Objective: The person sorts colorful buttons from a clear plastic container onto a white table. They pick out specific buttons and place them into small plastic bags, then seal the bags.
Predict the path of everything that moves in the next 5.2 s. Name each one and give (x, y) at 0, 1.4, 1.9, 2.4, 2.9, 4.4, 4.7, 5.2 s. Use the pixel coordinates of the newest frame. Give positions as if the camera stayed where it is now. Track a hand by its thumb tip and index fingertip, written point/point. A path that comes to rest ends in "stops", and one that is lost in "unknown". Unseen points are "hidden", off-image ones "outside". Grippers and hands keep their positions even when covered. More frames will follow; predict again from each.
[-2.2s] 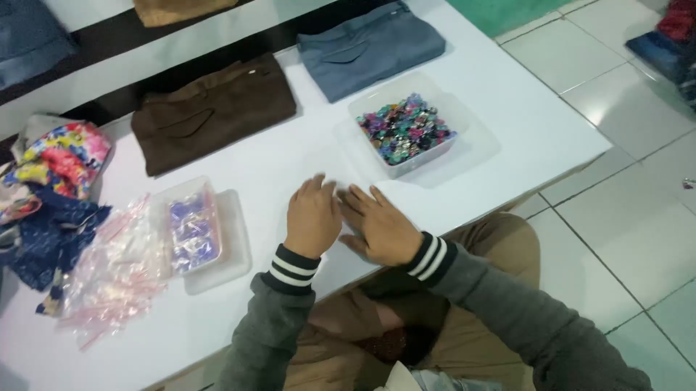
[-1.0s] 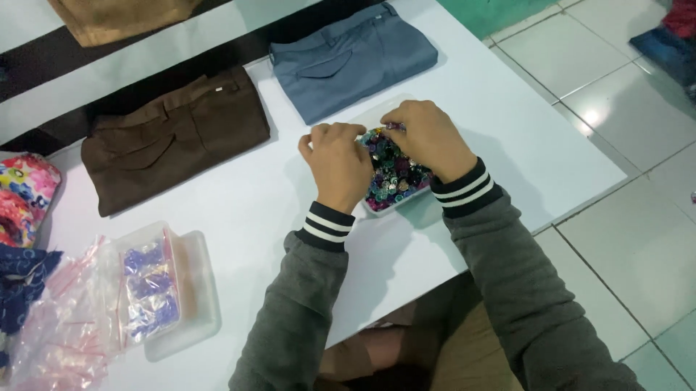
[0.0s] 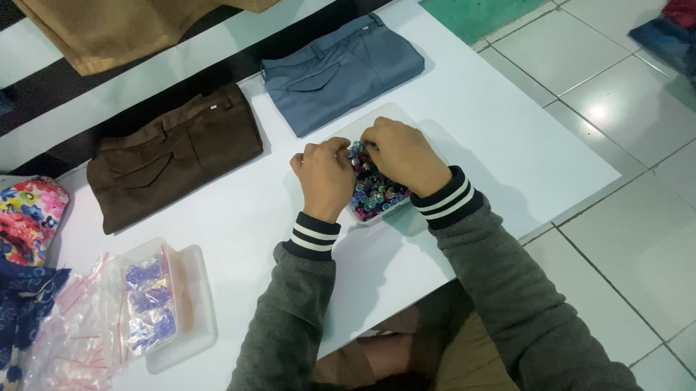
left hand: (339, 155)/(348, 147) (345, 172)/(351, 169) (350, 172)/(353, 164) (337, 161)/(349, 153) (341, 168)/(352, 158) (337, 164)/(346, 141) (334, 163)/(345, 142) (320, 162)/(335, 129)
right hand: (372, 145)/(366, 140) (376, 161)/(369, 150) (377, 155)/(372, 146) (363, 163)/(372, 184) (376, 144)/(372, 145) (389, 134)/(384, 141) (382, 148)/(362, 147) (364, 163)/(380, 181)

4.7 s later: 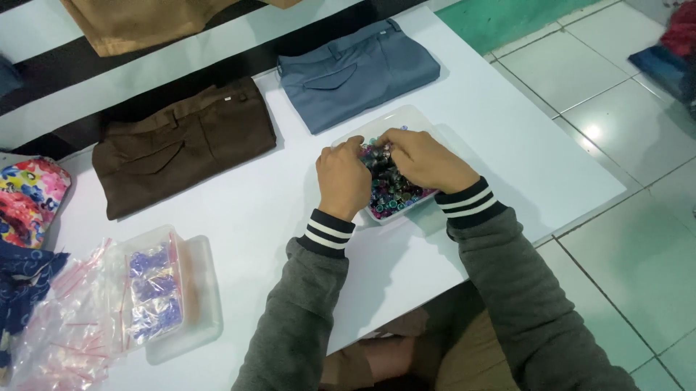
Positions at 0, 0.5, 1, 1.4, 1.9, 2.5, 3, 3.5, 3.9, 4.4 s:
left hand: (350, 161)/(362, 141) (338, 159)/(356, 127) (340, 158)/(355, 130) (342, 161)/(355, 132) (357, 165)/(369, 144) (359, 167)/(368, 148) (353, 164)/(366, 150) (355, 164)/(367, 147) (358, 159)/(366, 145) (382, 137)/(385, 138)
right hand: (401, 148)/(381, 146) (381, 162)/(395, 181) (377, 159)/(376, 181) (377, 146)/(375, 181) (396, 129)/(393, 132) (397, 150)/(393, 140) (383, 176)/(371, 167) (396, 144)/(387, 128) (395, 151)/(384, 105) (395, 145)/(387, 91)

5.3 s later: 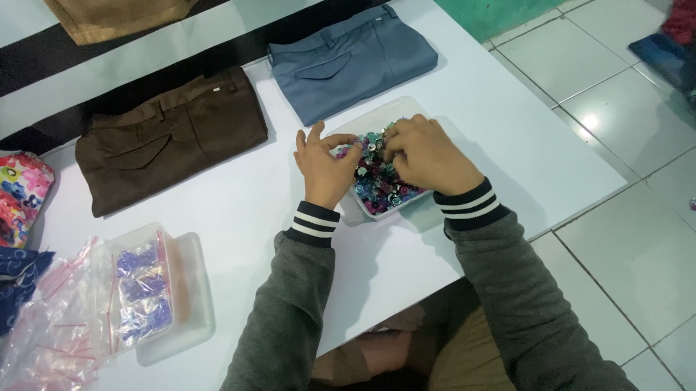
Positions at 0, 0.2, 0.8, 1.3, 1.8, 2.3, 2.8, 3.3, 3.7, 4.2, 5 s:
left hand: (358, 147)/(357, 144) (357, 146)/(358, 144) (355, 149)/(355, 147) (354, 147)/(356, 146) (354, 148)/(355, 145) (357, 143)/(357, 129) (368, 124)/(372, 120) (363, 149)/(363, 141) (357, 150)/(364, 141) stops
right hand: (398, 156)/(390, 162) (393, 142)/(386, 146) (379, 159)/(366, 141) (382, 169)/(382, 158) (389, 156)/(384, 148) (387, 123)/(382, 116) (378, 129)/(369, 118) (395, 153)/(379, 143) (386, 154)/(371, 137) (386, 157)/(375, 146) (400, 146)/(387, 144)

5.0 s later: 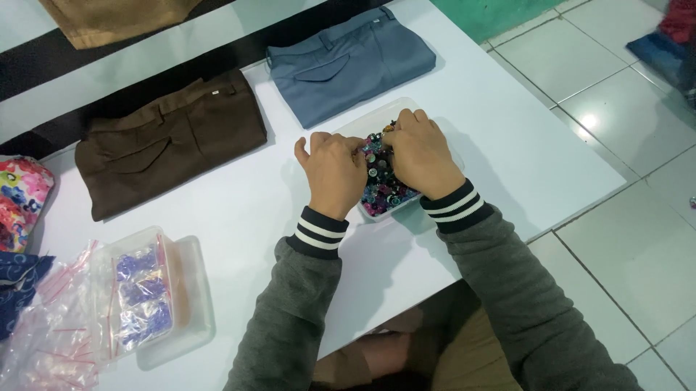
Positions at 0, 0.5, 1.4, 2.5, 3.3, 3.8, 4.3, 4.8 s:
small translucent purple button: hidden hidden hidden hidden hidden (361, 140) (346, 139) (263, 194)
left hand: (356, 155)/(363, 148) (361, 154)/(366, 143) (350, 147)/(356, 136) (352, 147)/(356, 136) (349, 147)/(355, 137) (356, 148)/(362, 136) (347, 143)/(351, 133) (267, 194)/(271, 184)
right hand: (400, 147)/(387, 146) (387, 139)/(379, 137) (376, 177)/(375, 171) (366, 191)/(359, 170) (363, 193)/(358, 176) (373, 146)/(367, 139) (379, 124)/(372, 115) (378, 122)/(372, 120)

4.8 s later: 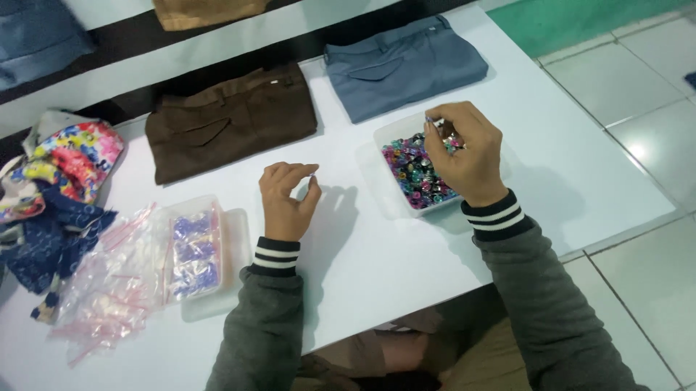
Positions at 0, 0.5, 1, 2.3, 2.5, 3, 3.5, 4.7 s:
small translucent purple button: (312, 175) (299, 186) (301, 181) (313, 188) stops
small translucent purple button: (428, 119) (314, 179) (317, 172) (320, 185) stops
left hand: (312, 178)/(317, 168) (301, 189)/(304, 181) (303, 192)/(305, 176) (286, 197)/(296, 197) (291, 201)/(300, 207) (347, 241)/(350, 246) (379, 267)/(391, 262) (426, 166)/(432, 158)
right hand: (430, 117)/(426, 114) (320, 181)/(314, 177) (322, 178)/(318, 171) (345, 175)/(344, 188) (351, 180)/(352, 196) (364, 237)/(372, 246) (444, 280)/(426, 280) (426, 252)/(431, 251)

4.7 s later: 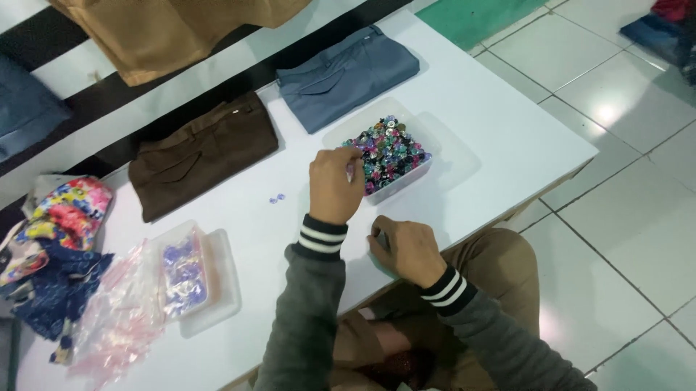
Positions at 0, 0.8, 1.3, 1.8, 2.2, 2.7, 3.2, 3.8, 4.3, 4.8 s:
left hand: (357, 162)/(361, 154) (335, 143)/(346, 131) (337, 158)/(346, 148) (337, 156)/(349, 149) (348, 143)/(349, 147) (352, 150)/(350, 151) (345, 154)/(344, 154) (343, 156)/(347, 152) (336, 160)/(342, 156) (336, 152)/(347, 154)
right hand: (373, 238)/(379, 236) (372, 178)/(369, 173) (370, 137)/(368, 132) (367, 138)/(363, 135) (358, 144)/(346, 126) (373, 143)/(366, 125) (354, 126)/(352, 147) (369, 119)/(370, 143) (362, 138)/(356, 146) (364, 136)/(356, 150)

